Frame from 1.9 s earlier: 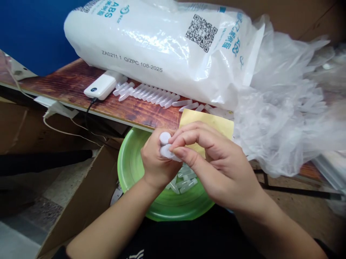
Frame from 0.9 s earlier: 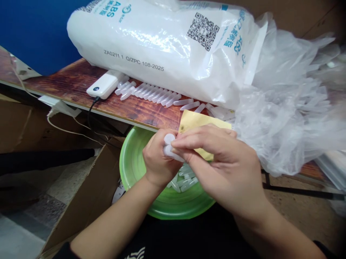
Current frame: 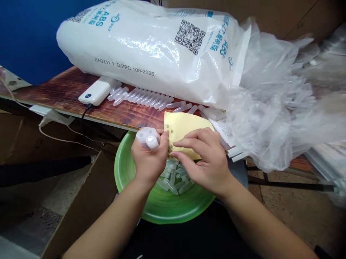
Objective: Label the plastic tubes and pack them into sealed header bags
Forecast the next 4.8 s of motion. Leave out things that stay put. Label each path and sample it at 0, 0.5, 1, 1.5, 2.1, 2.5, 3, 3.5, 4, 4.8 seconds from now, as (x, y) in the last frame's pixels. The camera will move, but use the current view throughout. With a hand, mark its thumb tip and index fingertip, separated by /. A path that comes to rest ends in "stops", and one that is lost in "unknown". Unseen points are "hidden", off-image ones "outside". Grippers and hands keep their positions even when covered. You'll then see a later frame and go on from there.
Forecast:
bunch of translucent plastic tubes: (149, 137) (148, 137) (150, 140) (149, 138) (150, 139) (146, 138) (144, 139) (144, 138) (159, 151) (167, 155)
left hand: (170, 133)/(163, 136) (170, 134)/(165, 139) (172, 135)/(165, 137) (173, 135)/(167, 139) (173, 135)/(166, 138) (171, 134)/(166, 139) (169, 134)/(163, 140) (169, 133)/(162, 141) (174, 141)/(167, 143) (173, 141)/(169, 153)
right hand: (177, 151)/(177, 146) (173, 150)/(176, 149) (178, 144)/(178, 149) (182, 146)/(178, 152) (181, 146)/(179, 151) (179, 146)/(176, 145) (177, 149)/(174, 147) (179, 152)/(175, 147) (183, 136)/(174, 138) (175, 148)/(166, 151)

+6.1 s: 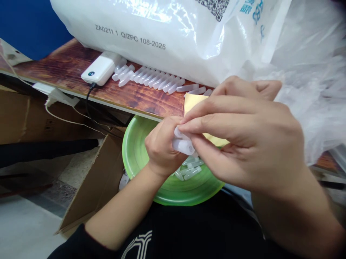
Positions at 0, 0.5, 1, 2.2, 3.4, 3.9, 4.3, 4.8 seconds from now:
yellow sticker sheet: (204, 119) (200, 112) (204, 117) (210, 157) (221, 147) (213, 149) (212, 140) (207, 138)
bunch of translucent plastic tubes: (183, 142) (185, 142) (187, 144) (134, 152) hidden hidden hidden hidden
left hand: (193, 129)/(189, 126) (193, 130)/(191, 127) (193, 131)/(189, 127) (168, 148)/(157, 148) (170, 112)/(174, 115) (194, 121)/(186, 126) (201, 124)/(192, 131) (208, 126)/(197, 132)

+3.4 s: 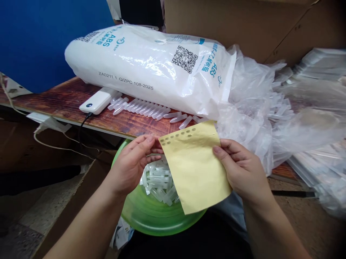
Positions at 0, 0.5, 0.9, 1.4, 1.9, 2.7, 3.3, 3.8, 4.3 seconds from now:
yellow sticker sheet: (196, 165) (189, 168) (188, 160) (185, 159) (169, 181) (155, 210) (154, 205) (190, 186) (217, 177)
left hand: (154, 139)/(159, 141) (173, 146)/(169, 149) (179, 148)/(173, 153) (184, 149)/(177, 154) (190, 153)/(183, 160) (195, 167)/(194, 170) (195, 166)/(195, 170) (208, 149)/(206, 155) (202, 160)/(202, 151)
right hand: (214, 147)/(209, 143) (198, 157)/(199, 149) (188, 156)/(187, 157) (190, 159)/(188, 162) (190, 167)/(185, 165) (196, 179)/(188, 180) (194, 177)/(187, 176) (206, 163)/(214, 150) (245, 165)/(250, 145)

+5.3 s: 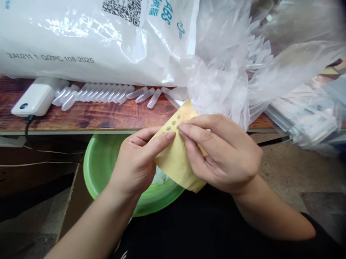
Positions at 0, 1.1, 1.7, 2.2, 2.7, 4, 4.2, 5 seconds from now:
yellow sticker sheet: (178, 153) (184, 155) (184, 158) (163, 145) hidden (176, 134) stops
left hand: (175, 132)/(174, 128) (182, 133)/(180, 128) (180, 133)/(178, 128) (162, 117)/(156, 117) unknown
right hand: (188, 139)/(180, 131) (188, 135)/(185, 141) (187, 131)/(181, 134) (227, 113)/(225, 110) (299, 92)/(301, 87) outside outside outside

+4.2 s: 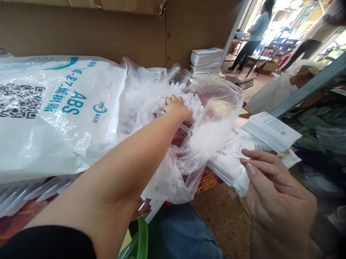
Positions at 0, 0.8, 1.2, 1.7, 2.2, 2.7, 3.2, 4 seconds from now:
handful of translucent plastic tubes: hidden (172, 114) (149, 95) (117, 142) (157, 122) (126, 138) hidden hidden
left hand: (188, 112)/(180, 101) (179, 104)/(175, 103) (156, 94)/(157, 82) (122, 138)/(120, 120) (149, 98)/(159, 102) (129, 120)/(128, 128) unknown
right hand: (250, 164)/(248, 165) (250, 180)/(247, 177) (203, 188)/(200, 184) unknown

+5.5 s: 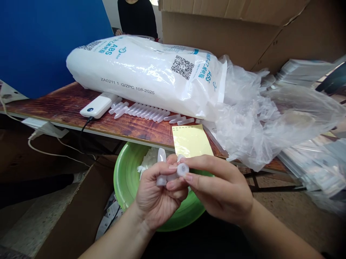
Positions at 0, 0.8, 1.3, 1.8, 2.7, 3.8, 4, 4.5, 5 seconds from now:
yellow sticker sheet: (192, 142) (192, 142) (195, 139) (196, 159) (184, 144) (179, 145) (176, 144) (180, 148) (184, 136)
handful of translucent plastic tubes: (164, 168) (166, 178) (147, 152) (154, 154) (149, 159) (148, 164) (148, 164) (150, 158) (162, 163)
single translucent plastic tube: (183, 170) (184, 178) (192, 177) hidden hidden hidden hidden hidden hidden
left hand: (176, 169)/(170, 168) (172, 170)/(172, 173) (160, 151)/(154, 154) (167, 148)/(167, 149) (167, 154)/(162, 156) (171, 154)/(166, 152) (171, 153)/(167, 151) (167, 148)/(168, 147) (164, 145)/(173, 139)
right hand: (190, 184)/(183, 184) (191, 187)/(186, 185) (195, 171)/(192, 155) (207, 174)/(201, 173) (176, 161)/(169, 154) (176, 153)/(174, 160) (177, 152)/(174, 157) (184, 145)/(181, 145) (173, 168)/(173, 161)

